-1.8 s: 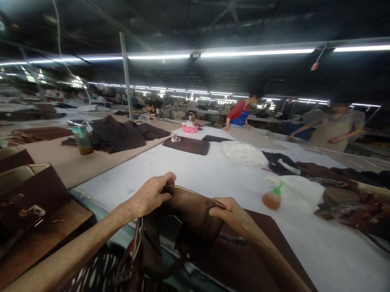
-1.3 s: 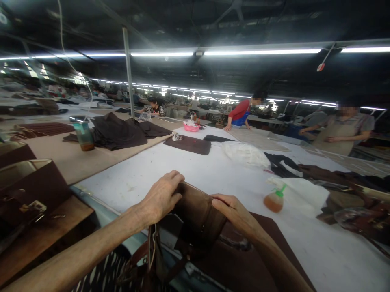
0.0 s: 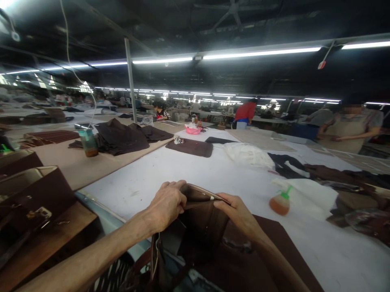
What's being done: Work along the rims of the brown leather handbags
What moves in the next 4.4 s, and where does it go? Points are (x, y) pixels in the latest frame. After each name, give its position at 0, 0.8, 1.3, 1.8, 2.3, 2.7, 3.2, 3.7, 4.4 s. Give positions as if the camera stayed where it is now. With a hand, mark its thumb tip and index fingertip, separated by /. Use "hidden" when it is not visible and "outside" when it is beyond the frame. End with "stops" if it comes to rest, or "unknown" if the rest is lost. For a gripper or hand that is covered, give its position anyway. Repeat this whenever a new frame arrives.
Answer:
brown leather handbag: (190, 234) (188, 230) (186, 227) (190, 227) (190, 228) (188, 227) (188, 227) (178, 227) (178, 229)
left hand: (180, 209)/(182, 212) (176, 194)/(176, 197) (175, 194)/(174, 198) (177, 192)/(177, 196) (176, 193)/(177, 197) (176, 192)/(177, 196) (178, 196)/(175, 190) (168, 194)/(172, 191) (169, 192)/(166, 197)
right hand: (215, 202)/(213, 207) (212, 200)/(213, 208) (211, 197)/(207, 198) (209, 196)/(213, 206) (202, 191)/(207, 200) (197, 190)/(201, 196) (191, 186)/(194, 192) (187, 187)/(193, 193) (183, 192)/(182, 185)

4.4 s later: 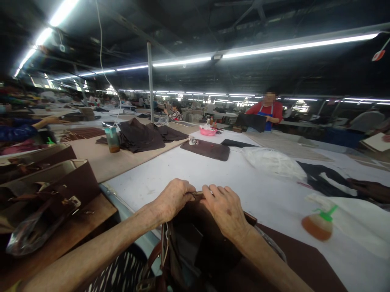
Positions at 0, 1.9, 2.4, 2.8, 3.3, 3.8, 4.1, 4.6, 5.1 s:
brown leather handbag: (201, 242) (218, 241) (192, 256) (199, 258) (196, 257) (197, 259) (196, 259) (195, 254) (186, 253)
left hand: (191, 198)/(188, 203) (196, 201)/(201, 180) (170, 218)/(189, 209) (185, 208)/(193, 206) (192, 207)/(194, 206) (196, 206)/(196, 206) (197, 205)/(196, 208) (174, 222)/(180, 196) (170, 213)/(171, 214)
right hand: (205, 200)/(205, 192) (200, 202)/(197, 195) (204, 206)/(210, 210) (207, 215)/(217, 222) (205, 207)/(211, 214) (206, 204)/(215, 216) (206, 204)/(211, 210) (199, 200)/(199, 205) (193, 202)/(196, 210)

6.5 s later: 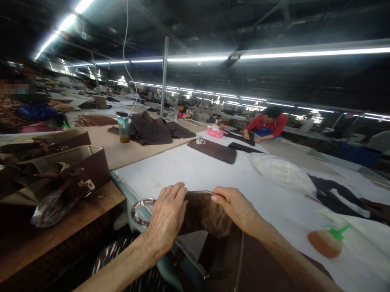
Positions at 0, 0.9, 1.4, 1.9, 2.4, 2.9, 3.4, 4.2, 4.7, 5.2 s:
brown leather handbag: (210, 242) (208, 239) (207, 234) (207, 235) (207, 237) (210, 247) (203, 245) (200, 245) stops
left hand: (182, 200)/(187, 195) (192, 198)/(192, 204) (190, 189)/(190, 195) (188, 189)/(189, 193) (191, 190)/(193, 188) (190, 197)/(194, 198) (175, 202)/(177, 197) (168, 203)/(171, 193) (167, 207)/(172, 209) (171, 208)/(177, 204)
right hand: (215, 197)/(219, 206) (209, 199)/(210, 201) (206, 191)/(210, 197) (206, 190)/(209, 197) (207, 192)/(211, 200) (199, 197)/(201, 204) (200, 199)/(206, 208) (200, 199)/(205, 209) (199, 197)/(204, 206) (199, 195)/(201, 203)

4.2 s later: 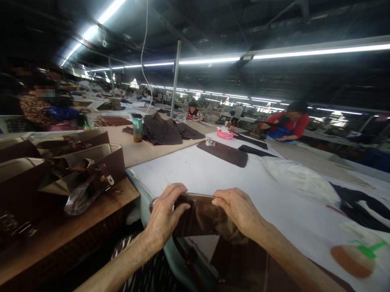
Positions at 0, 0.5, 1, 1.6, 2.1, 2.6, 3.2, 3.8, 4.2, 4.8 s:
left hand: (187, 202)/(189, 192) (186, 206)/(191, 208) (190, 207)/(195, 203) (195, 211)/(199, 211) (199, 200)/(203, 193) (199, 201)/(202, 199) (201, 200)/(203, 203) (194, 194)/(196, 196) (198, 195)/(195, 195) (198, 201)/(196, 183)
right hand: (216, 200)/(222, 211) (216, 198)/(220, 208) (215, 196)/(218, 204) (217, 197)/(219, 204) (217, 197)/(219, 203) (218, 196)/(220, 203) (218, 198)/(221, 205) (218, 198)/(223, 207) (218, 198)/(225, 207) (211, 202)/(217, 208)

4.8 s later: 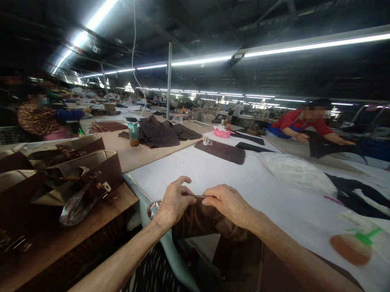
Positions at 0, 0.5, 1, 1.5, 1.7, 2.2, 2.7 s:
brown leather handbag: (218, 245) (216, 245) (214, 246) (213, 248) (213, 249) (213, 250) (217, 257)
left hand: (194, 202)/(192, 184) (193, 207)/(191, 189) (186, 200)/(186, 201) (185, 199)/(185, 204) (185, 201)/(186, 207) (184, 210)/(183, 208) (183, 227)/(181, 219)
right hand: (207, 202)/(214, 208) (204, 200)/(210, 206) (203, 201)/(211, 205) (202, 201)/(209, 206) (194, 205)/(204, 210) (189, 206)/(199, 215) (190, 208)/(203, 218)

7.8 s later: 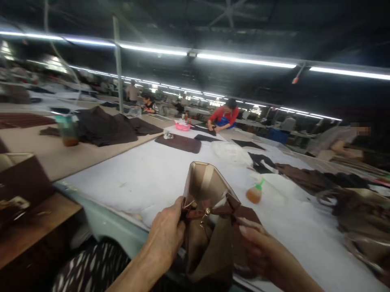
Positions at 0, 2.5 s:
brown leather handbag: (213, 227) (176, 207)
right hand: (244, 225)/(238, 225) (195, 202)/(204, 190)

